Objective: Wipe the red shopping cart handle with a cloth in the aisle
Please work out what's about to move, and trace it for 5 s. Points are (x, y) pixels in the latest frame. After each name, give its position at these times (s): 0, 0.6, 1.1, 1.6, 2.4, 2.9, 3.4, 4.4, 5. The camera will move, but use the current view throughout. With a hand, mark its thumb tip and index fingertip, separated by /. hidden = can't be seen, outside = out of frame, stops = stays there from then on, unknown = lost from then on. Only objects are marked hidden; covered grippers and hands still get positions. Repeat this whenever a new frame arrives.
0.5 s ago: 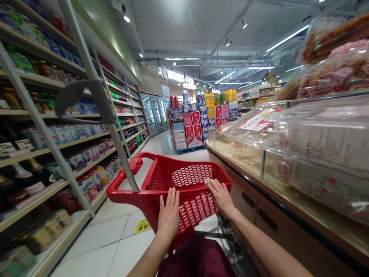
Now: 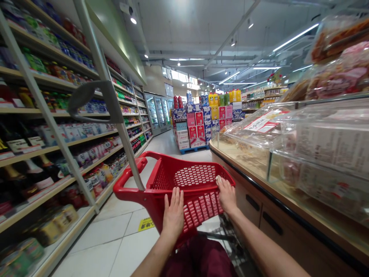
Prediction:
small whitish cloth: (219, 179) (202, 182) (213, 181) (220, 180) (224, 182) (220, 178) (198, 183) (143, 183) (121, 144)
left hand: (178, 210)/(182, 191) (170, 209)/(172, 189) (169, 208)/(172, 189) (179, 206)/(181, 189) (187, 207)/(191, 190) (182, 207)/(184, 189) (174, 205)/(176, 189) (128, 203)/(133, 183) (127, 208)/(133, 185)
right hand: (221, 192)/(214, 180) (207, 194)/(198, 182) (218, 192)/(210, 180) (226, 191)/(219, 180) (230, 192)/(224, 183) (221, 190)/(214, 179) (207, 193)/(198, 181) (149, 189)/(140, 185) (133, 157)/(117, 150)

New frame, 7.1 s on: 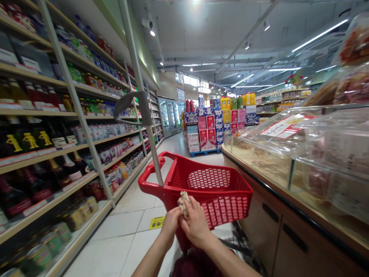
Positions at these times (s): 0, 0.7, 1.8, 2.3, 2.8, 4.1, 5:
small whitish cloth: (184, 202) (196, 220) (224, 209) (232, 203) (248, 193) (249, 188) (218, 188)
left hand: (187, 211)/(189, 212) (175, 206)/(178, 187) (218, 212)/(217, 199) unknown
right hand: (186, 217)/(183, 200) (197, 217)/(189, 211) (229, 213)/(220, 206) (237, 212)/(228, 203) (252, 205)/(247, 195) (248, 194)/(240, 185) (230, 198)/(219, 188)

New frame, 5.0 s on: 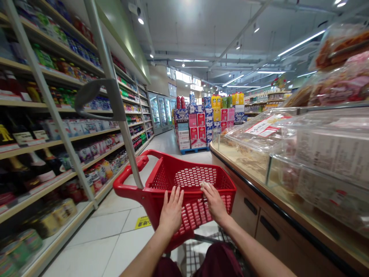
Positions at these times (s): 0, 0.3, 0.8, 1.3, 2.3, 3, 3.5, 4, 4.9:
small whitish cloth: (204, 185) (215, 184) (196, 186) (201, 188) (167, 180) (182, 181) (192, 182) (171, 180) (173, 180)
left hand: (181, 209)/(183, 191) (181, 210)/(183, 191) (181, 212)/(184, 192) (199, 198)/(202, 186) (168, 186)/(173, 181) (182, 189)/(187, 183) (196, 189)/(199, 185) (168, 188)/(174, 179) (170, 188)/(177, 181)
right hand: (215, 196)/(204, 186) (221, 195)/(213, 184) (205, 196)/(195, 187) (203, 191)/(202, 178) (206, 194)/(203, 188) (213, 194)/(211, 188) (214, 197)/(212, 189) (219, 197)/(216, 190) (212, 197)/(208, 188)

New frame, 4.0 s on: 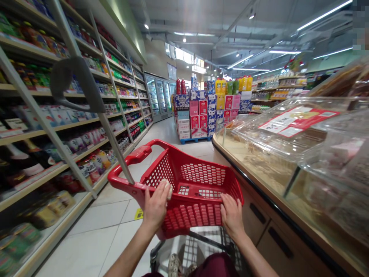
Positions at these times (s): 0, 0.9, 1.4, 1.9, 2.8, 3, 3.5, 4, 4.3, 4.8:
red shopping cart: (182, 192) (183, 192) (182, 192) (180, 190) (177, 188) (176, 191) (174, 182) (176, 175) (176, 173) (180, 172)
small whitish cloth: (168, 186) (170, 185) (173, 186) (199, 189) (227, 198) (202, 194) (216, 198) (191, 198) (187, 193) (180, 191)
left hand: (163, 197)/(171, 185) (167, 196)/(175, 187) (168, 196)/(178, 187) (197, 198)/(202, 188) (178, 190)/(178, 192) (179, 193)/(178, 195) (168, 184)/(166, 180) (175, 185)/(167, 176) (180, 200)/(181, 193) (170, 210)/(173, 191)
right hand: (223, 206)/(220, 196) (215, 206)/(211, 194) (211, 207)/(205, 195) (206, 206)/(201, 192) (234, 208)/(226, 196) (211, 204)/(203, 192) (225, 208)/(215, 197) (196, 208)/(188, 198) (193, 197)/(188, 192) (184, 199)/(178, 193)

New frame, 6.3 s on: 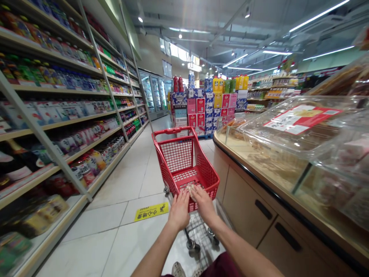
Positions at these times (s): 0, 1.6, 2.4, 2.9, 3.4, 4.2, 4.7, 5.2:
small whitish cloth: (190, 189) (214, 206) (207, 184) (205, 185) (207, 184) (187, 193) stops
left hand: (185, 214)/(188, 193) (182, 207)/(184, 194) (180, 215)/(182, 196) (178, 216)/(181, 196) stops
right hand: (200, 194)/(194, 188) (217, 208)/(210, 206) (211, 189)/(205, 187) (210, 191)/(204, 184) (211, 191)/(204, 184) (189, 202)/(183, 193) stops

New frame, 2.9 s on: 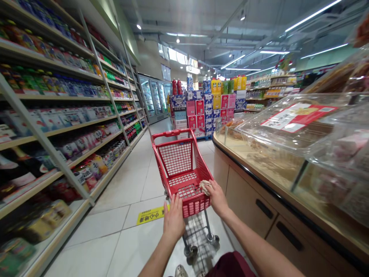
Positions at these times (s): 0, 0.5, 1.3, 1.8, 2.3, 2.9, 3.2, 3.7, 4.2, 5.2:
small whitish cloth: (205, 187) (206, 186) (186, 195) (188, 195) (188, 195) (191, 192) (199, 190) (199, 186) (181, 201) (175, 194)
left hand: (178, 219)/(181, 199) (178, 221)/(181, 199) (178, 223)/(181, 199) (179, 221)/(181, 198) (178, 221)/(180, 197) (176, 220)/(179, 198) (179, 215)/(182, 196) (182, 215)/(181, 196) (155, 214)/(158, 201) (165, 216)/(172, 210)
right hand: (210, 192)/(203, 186) (210, 192)/(204, 186) (189, 204)/(183, 195) (189, 205)/(184, 196) (188, 206)/(183, 197) (196, 202)/(189, 194) (200, 200)/(195, 191) (201, 191)/(196, 188) (178, 207)/(174, 206) (175, 197)/(174, 197)

